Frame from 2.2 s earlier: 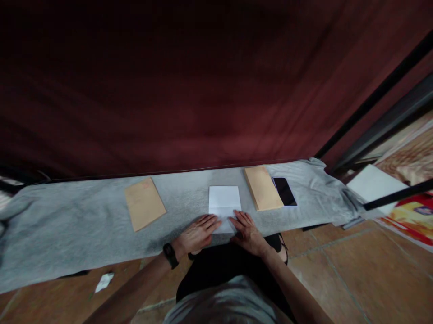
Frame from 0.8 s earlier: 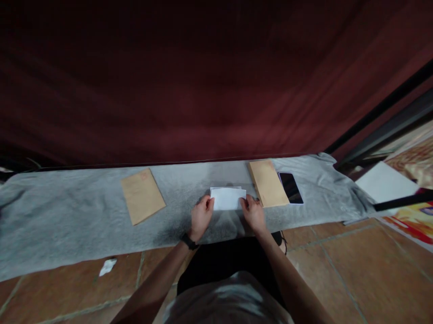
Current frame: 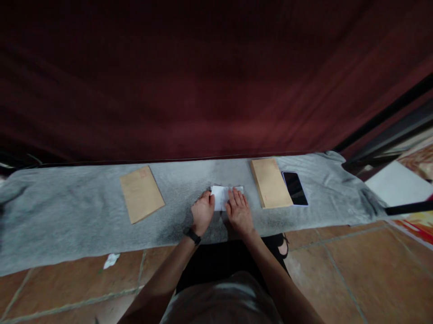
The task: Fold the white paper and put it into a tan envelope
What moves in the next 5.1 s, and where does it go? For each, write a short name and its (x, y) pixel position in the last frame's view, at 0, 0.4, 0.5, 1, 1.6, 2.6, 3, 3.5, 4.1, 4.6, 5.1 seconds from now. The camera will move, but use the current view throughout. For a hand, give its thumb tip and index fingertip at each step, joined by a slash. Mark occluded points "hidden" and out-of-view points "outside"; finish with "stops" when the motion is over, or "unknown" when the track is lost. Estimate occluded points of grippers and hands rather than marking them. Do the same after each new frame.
left hand: (212, 197)/(211, 197) (216, 198)/(215, 192) (225, 201)/(224, 192) (223, 204)/(220, 190) (222, 204)/(220, 191) (214, 203)/(214, 199) (218, 205)/(217, 199) (218, 205)/(219, 197) (213, 190)/(215, 193) (221, 213)/(218, 215) (214, 211)/(212, 209)
right hand: (228, 205)/(230, 191) (227, 206)/(229, 193) (229, 207)/(229, 193) (235, 204)/(237, 191) (228, 203)/(231, 191) (237, 204)/(240, 192) (231, 211)/(235, 196) (230, 220)/(232, 202) (241, 207)/(237, 204) (241, 193)/(236, 190) (237, 195)/(231, 190)

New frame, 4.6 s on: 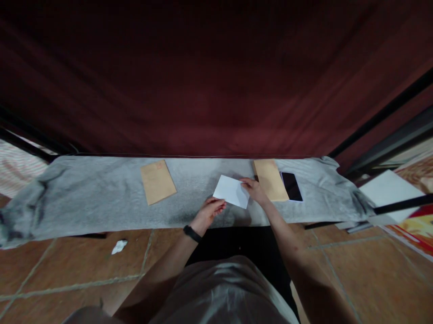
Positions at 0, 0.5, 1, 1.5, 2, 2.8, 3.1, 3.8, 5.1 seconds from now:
white paper: (232, 191) (231, 195) (232, 196) (233, 195) (232, 196) (230, 195) (231, 195) (230, 194) (226, 203)
left hand: (224, 199)/(222, 202) (218, 199)/(217, 197) (232, 201)/(231, 188) (229, 203)/(228, 190) (226, 202)/(228, 190) (220, 195)/(219, 184) (227, 202)/(225, 190) (220, 193)/(219, 188) (224, 195)/(226, 194)
right hand: (243, 185)/(238, 183) (239, 188)/(234, 184) (232, 201)/(231, 190) (238, 199)/(243, 190) (227, 196)/(230, 187) (235, 198)/(241, 188) (235, 198)/(241, 188) (235, 198)/(241, 188) (240, 199)/(240, 201)

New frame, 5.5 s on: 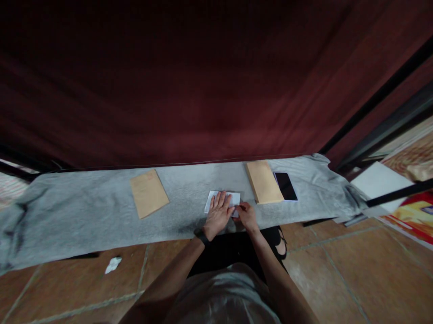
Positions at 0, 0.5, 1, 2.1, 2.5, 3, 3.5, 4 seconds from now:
white paper: (223, 203) (224, 205) (225, 205) (235, 200) (227, 201) (228, 204) (227, 203) (224, 203)
left hand: (232, 208)/(231, 197) (224, 209)/(226, 197) (215, 202)/(214, 192) (223, 206)/(219, 198) (213, 201)/(210, 186) (228, 213)/(229, 202) (226, 212)/(227, 200) (219, 206)/(213, 194)
right hand: (237, 206)/(236, 206) (227, 209)/(230, 198) (230, 211)/(235, 199) (239, 203)/(236, 201) (243, 207)/(245, 200) (239, 208)/(238, 201) (228, 207)/(229, 197) (228, 206)/(232, 195)

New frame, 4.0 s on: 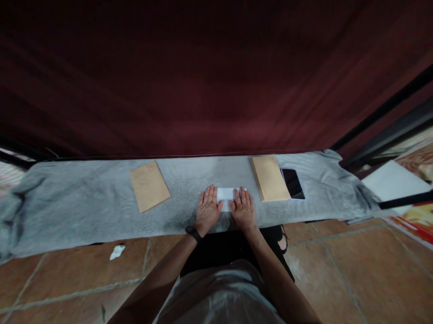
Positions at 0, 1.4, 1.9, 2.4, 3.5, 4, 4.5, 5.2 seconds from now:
left hand: (222, 202)/(216, 189) (230, 207)/(226, 192) (207, 201)/(206, 187) (228, 210)/(230, 197) (231, 208)/(228, 195) (221, 205)/(217, 191) (222, 224)/(221, 207) (222, 226)/(221, 208)
right hand: (232, 202)/(237, 190) (239, 192)/(235, 186) (239, 201)/(232, 200) (230, 200)/(226, 193) (234, 202)/(237, 190) (234, 201)/(237, 189) (234, 201)/(238, 189) (231, 214)/(235, 199)

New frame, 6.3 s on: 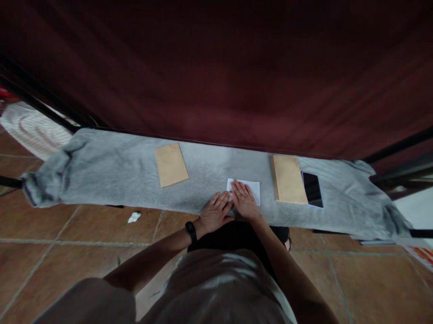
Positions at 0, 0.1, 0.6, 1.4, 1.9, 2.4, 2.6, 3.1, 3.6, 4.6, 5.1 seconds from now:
tan envelope: (171, 165) (171, 165) (171, 165) (171, 163) (186, 170) (226, 188) (233, 193) (243, 196) (246, 201) (245, 206) (247, 206)
left hand: (234, 219)/(234, 202) (234, 220)/(235, 202) (240, 215)/(238, 200) (185, 181)/(180, 173) (202, 185)/(202, 180) (243, 210)/(247, 208) (235, 216)/(246, 189) (237, 210)/(253, 186) (238, 214)/(252, 191) (239, 222)/(253, 197) (239, 216)/(253, 195)
right hand: (233, 196)/(232, 185) (238, 201)/(237, 190) (247, 204)/(251, 192) (247, 204)/(250, 191) (246, 201)/(249, 189) (246, 202)/(241, 203) (251, 208)/(249, 206) (266, 210)/(264, 208) (265, 210)/(265, 207) (260, 208)/(256, 207) (271, 216)/(267, 214)

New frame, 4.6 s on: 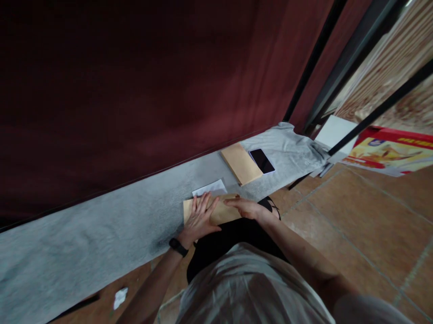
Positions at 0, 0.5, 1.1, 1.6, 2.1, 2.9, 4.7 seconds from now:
tan envelope: (212, 211) (213, 210) (191, 212) (171, 218) (172, 216) (191, 208) (205, 183)
left hand: (219, 227)/(218, 198) (216, 222)/(216, 197) (195, 221)/(186, 199) (181, 227)/(165, 208) (183, 224)/(165, 206) (197, 222)/(185, 197) (215, 199)/(212, 199)
right hand: (223, 204)/(222, 206) (234, 205)/(231, 206) (225, 194)/(225, 193) (220, 196)/(223, 192) (226, 191)/(224, 188) (220, 195)/(216, 199) (221, 193)/(223, 194)

